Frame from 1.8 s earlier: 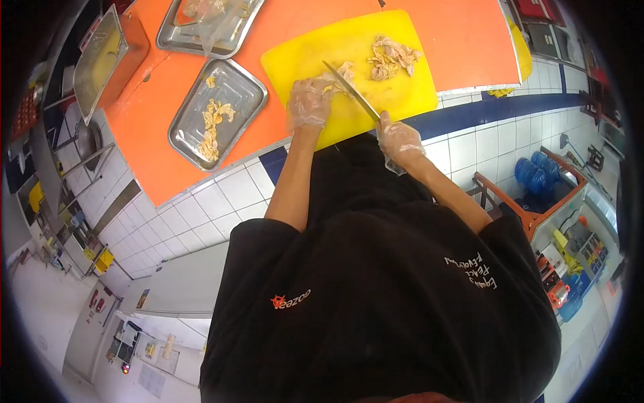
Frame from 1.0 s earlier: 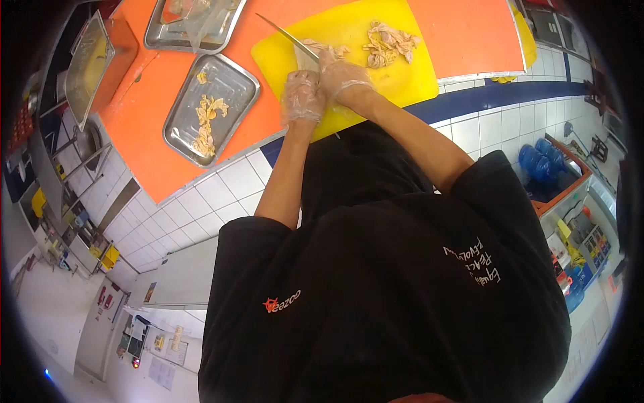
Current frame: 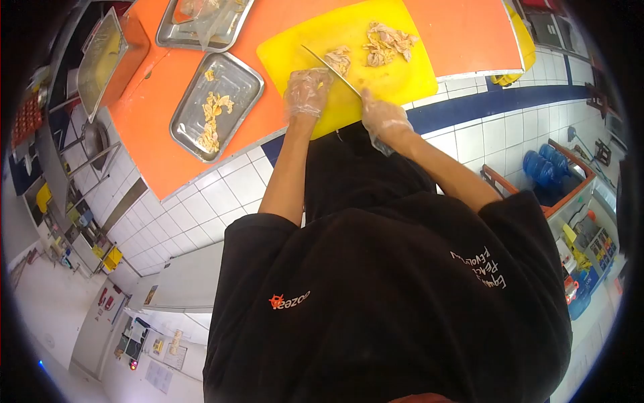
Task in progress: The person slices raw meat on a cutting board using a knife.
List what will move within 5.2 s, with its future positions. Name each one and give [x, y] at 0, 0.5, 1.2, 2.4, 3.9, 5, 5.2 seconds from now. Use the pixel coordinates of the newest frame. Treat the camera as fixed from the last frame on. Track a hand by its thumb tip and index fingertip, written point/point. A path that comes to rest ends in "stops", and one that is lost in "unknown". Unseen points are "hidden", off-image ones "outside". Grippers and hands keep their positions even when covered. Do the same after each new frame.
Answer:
large kitchen knife with yellow handle: [343, 80] [341, 76] [362, 74] [361, 78] [355, 79] [356, 93] [366, 77]
left hand: [327, 81]/[325, 81] [322, 82]/[320, 78] [316, 72]/[305, 75] [328, 64]/[326, 65] [322, 75]/[312, 75] [309, 71]/[302, 67] [321, 61]/[308, 57]
right hand: [365, 106]/[368, 98] [366, 100]/[369, 94] [382, 103]/[385, 99] [390, 105]/[391, 105] [378, 102]/[381, 100] [381, 116]/[385, 115] [387, 106]/[391, 105]

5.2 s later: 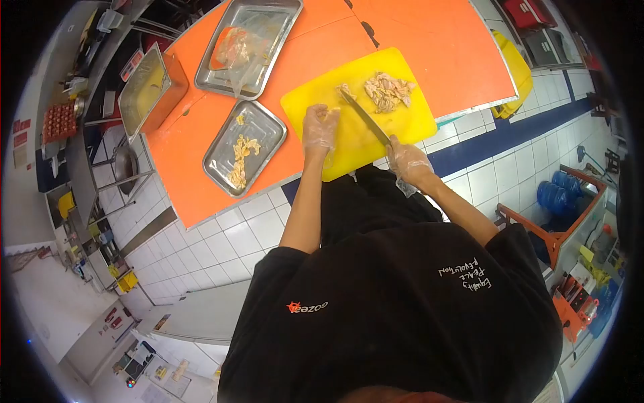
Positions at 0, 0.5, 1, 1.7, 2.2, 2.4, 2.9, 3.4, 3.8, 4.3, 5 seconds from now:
large kitchen knife with yellow handle: [371, 124] [356, 132] [306, 103] [324, 113] [360, 125] [356, 134] [345, 140] [354, 142] [348, 133] [361, 120] [320, 113]
piece of raw meat: [333, 114] [329, 120] [321, 121] [330, 124] [334, 119] [334, 124] [328, 127] [331, 126] [325, 133] [336, 119] [332, 128]
left hand: [333, 111]/[323, 108] [327, 123]/[324, 124] [325, 126]/[323, 127] [328, 127]/[328, 131] [335, 119]/[327, 120] [330, 128]/[323, 128] [327, 130]/[324, 132] [324, 129]/[319, 132] [327, 135]/[320, 132] [330, 125]/[327, 120] [331, 130]/[329, 130]
right hand: [389, 148]/[394, 147] [379, 152]/[382, 151] [329, 120]/[331, 117] [346, 132]/[349, 126] [379, 148]/[384, 147] [377, 152]/[380, 150] [356, 159]/[358, 151] [369, 156]/[370, 152] [373, 149]/[370, 139] [379, 145]/[383, 142] [344, 132]/[346, 129]

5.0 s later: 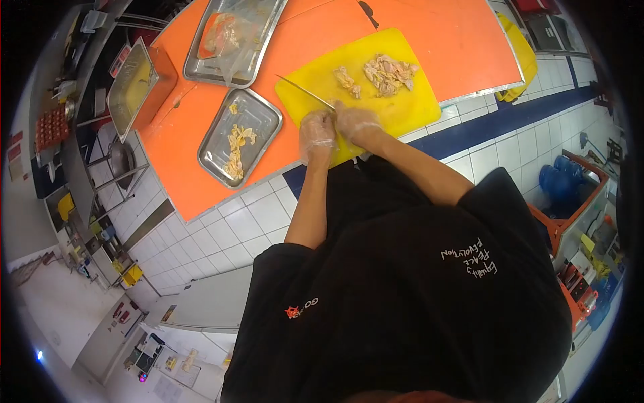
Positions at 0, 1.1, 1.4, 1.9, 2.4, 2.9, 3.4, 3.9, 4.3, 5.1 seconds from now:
large kitchen knife with yellow handle: [317, 99] [352, 126] [338, 126] [316, 109] [409, 102] [380, 108] [372, 106] [375, 96] [377, 97] [360, 104]
piece of raw meat: [331, 114] [329, 106] [311, 103] [238, 140] hidden hidden hidden hidden hidden hidden
piece of raw meat: hidden hidden hidden hidden [376, 70] [339, 91] [339, 95] [341, 90] [344, 82] [342, 85]
left hand: [329, 116]/[328, 116] [341, 116]/[320, 92] [321, 116]/[308, 98] [241, 146]/[226, 140] [373, 76]/[370, 66] [328, 102]/[327, 99] [327, 105]/[329, 98] [324, 89]/[324, 90] [335, 83]/[332, 81] [337, 94]/[336, 92]
right hand: [344, 118]/[345, 115] [363, 142]/[364, 136] [352, 143]/[353, 139] [336, 129]/[342, 121] [415, 132]/[419, 129] [395, 135]/[401, 131] [390, 130]/[395, 127] [392, 118]/[397, 118] [394, 119]/[398, 118] [381, 129]/[383, 126]

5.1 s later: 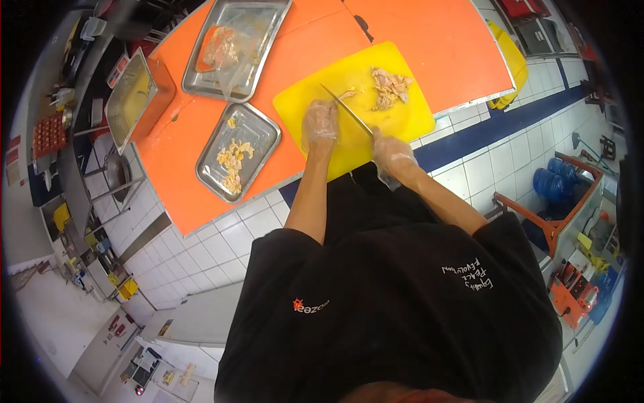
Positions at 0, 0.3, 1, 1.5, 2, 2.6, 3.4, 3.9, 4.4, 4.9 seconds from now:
large kitchen knife with yellow handle: [356, 118] [330, 92] [375, 119] [370, 133] [365, 130] [329, 106] [349, 132] [316, 111] [313, 110] [357, 140]
piece of raw meat: [339, 99] [338, 96] [334, 97] [335, 112] [335, 114] [330, 111] [330, 119] [327, 122] [323, 118] [336, 129]
left hand: [334, 108]/[333, 106] [330, 103]/[329, 105] [333, 109]/[322, 110] [330, 116]/[323, 115] [320, 115]/[317, 114] [331, 117]/[327, 116] [326, 128]/[322, 127] [323, 126]/[321, 125] [326, 132]/[323, 131] [327, 129]/[325, 130]
right hand: [377, 141]/[379, 139] [351, 115]/[353, 112] [390, 145]/[393, 142] [388, 158]/[394, 156] [386, 156]/[390, 155] [351, 127]/[353, 123] [375, 155]/[378, 151] [339, 128]/[342, 122] [340, 130]/[341, 126] [381, 164]/[383, 158]

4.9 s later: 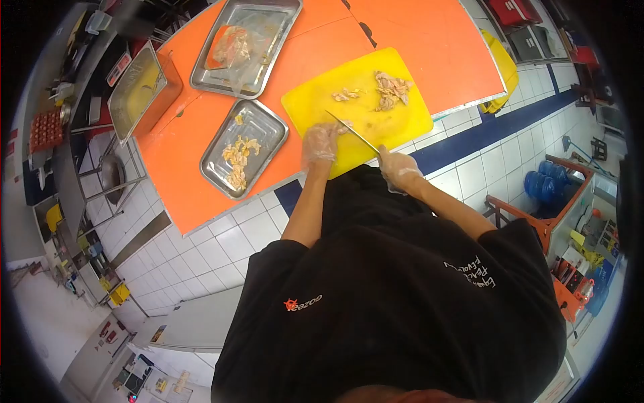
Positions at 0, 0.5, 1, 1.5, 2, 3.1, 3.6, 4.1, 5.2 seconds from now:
large kitchen knife with yellow handle: [361, 138] [363, 139] [367, 110] [364, 120] [322, 99] [341, 135] [352, 144] [350, 128] [352, 144]
piece of raw meat: [342, 127] [337, 124] [343, 106] [340, 113] [335, 117] [327, 120] [326, 121] [323, 120] [343, 99]
left hand: [334, 127]/[331, 128] [326, 121]/[324, 124] [336, 102]/[330, 108] [330, 116]/[322, 118] [335, 123]/[334, 124] [323, 134]/[321, 133] [318, 125]/[318, 130] [320, 123]/[315, 117] [314, 127]/[309, 126]
right hand: [384, 161]/[385, 156] [382, 158]/[385, 157] [381, 133]/[386, 129] [386, 144]/[385, 138] [345, 118]/[345, 110] [363, 158]/[366, 154] [371, 161]/[376, 160] [366, 152]/[373, 150] [371, 162]/[376, 160]

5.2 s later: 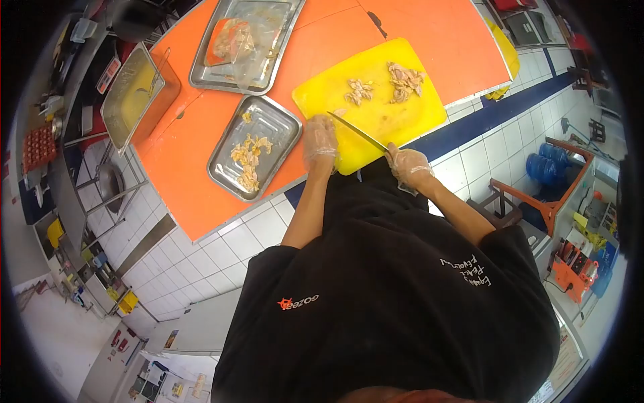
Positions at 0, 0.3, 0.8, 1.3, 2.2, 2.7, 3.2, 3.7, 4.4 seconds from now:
large kitchen knife with yellow handle: [368, 138] [380, 105] [368, 128] [319, 133] [441, 100] [401, 109] [401, 122] [411, 116] [414, 97]
piece of raw meat: [358, 92] [354, 94] [341, 102] [276, 120] hidden hidden hidden hidden hidden
stringy strip of raw meat: hidden hidden hidden hidden [405, 81] [365, 97] [357, 110] [354, 103] hidden
left hand: [329, 122]/[323, 120] [335, 123]/[331, 123] [349, 107]/[332, 92] [280, 117]/[269, 111] [408, 79]/[399, 80] [351, 106]/[346, 101] [335, 119]/[326, 119] [346, 123]/[336, 129] [393, 80]/[391, 72]
right hand: [389, 156]/[394, 154] [395, 131]/[398, 127] [379, 142]/[381, 139] [337, 147]/[338, 144] [442, 126]/[436, 125] [419, 130]/[418, 130] [422, 143]/[425, 143] [430, 137]/[431, 138] [429, 123]/[429, 117]

